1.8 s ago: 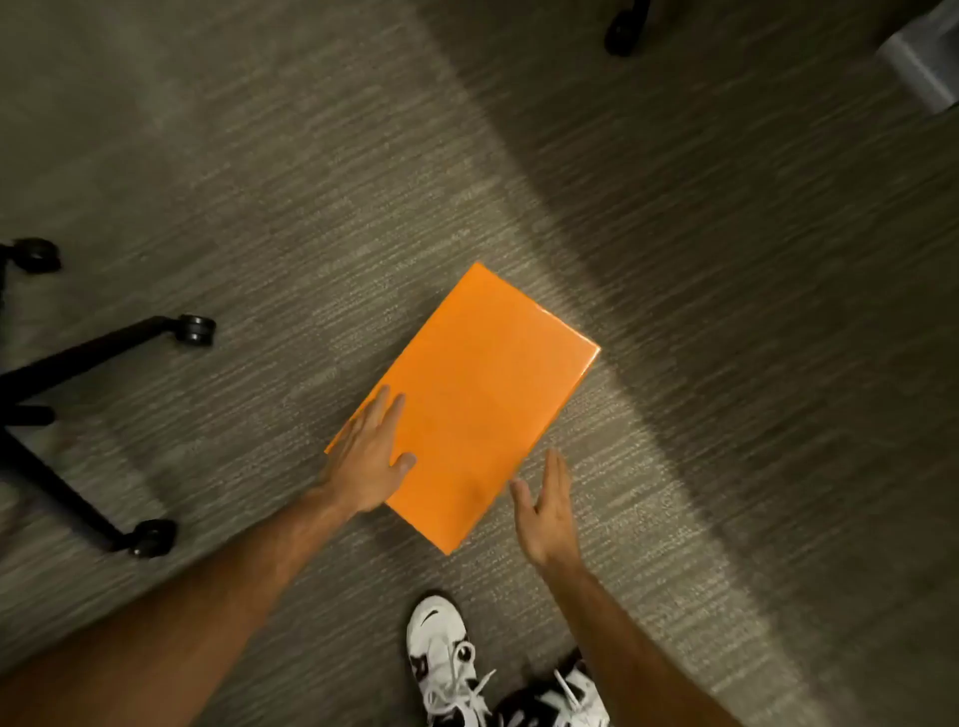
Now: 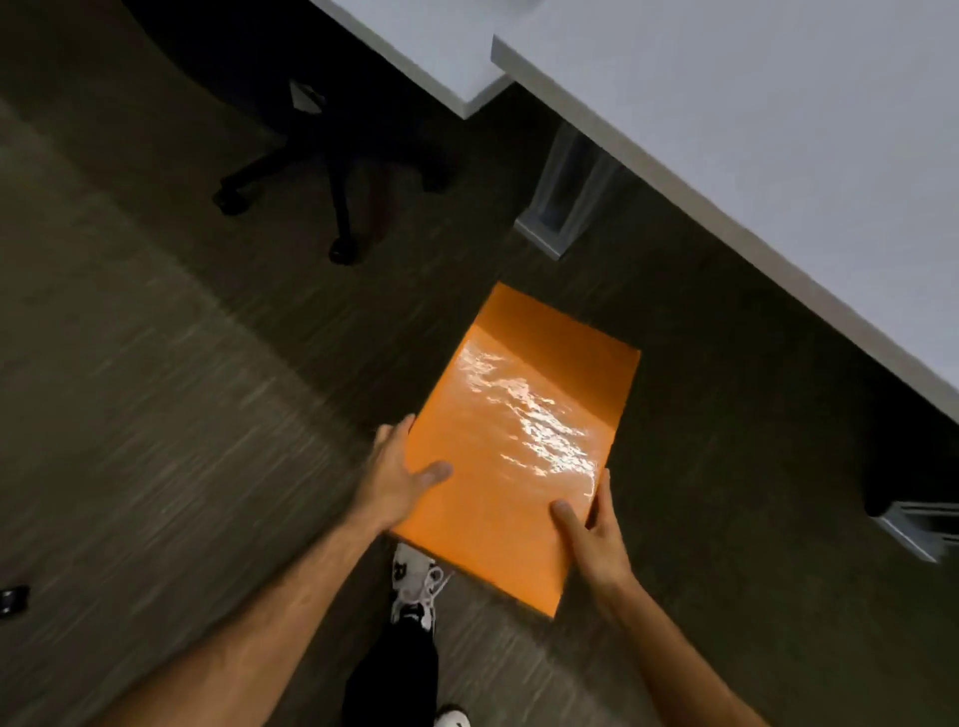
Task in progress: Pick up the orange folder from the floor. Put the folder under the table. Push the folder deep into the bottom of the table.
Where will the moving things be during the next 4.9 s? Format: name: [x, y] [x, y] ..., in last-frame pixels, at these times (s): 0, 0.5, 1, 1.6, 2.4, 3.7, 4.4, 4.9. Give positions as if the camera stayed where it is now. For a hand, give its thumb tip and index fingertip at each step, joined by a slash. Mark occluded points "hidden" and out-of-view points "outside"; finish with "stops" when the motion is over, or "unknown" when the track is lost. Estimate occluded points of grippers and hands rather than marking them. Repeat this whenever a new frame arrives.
orange box-like folder: [518, 444] [553, 371] [579, 330] [585, 317] [592, 306] [603, 293] hidden hidden
left hand: [451, 464]/[412, 416] [506, 373]/[491, 340] [541, 331]/[536, 309] [553, 328]/[548, 291] [564, 335]/[564, 295] [573, 299]/[559, 275] unknown

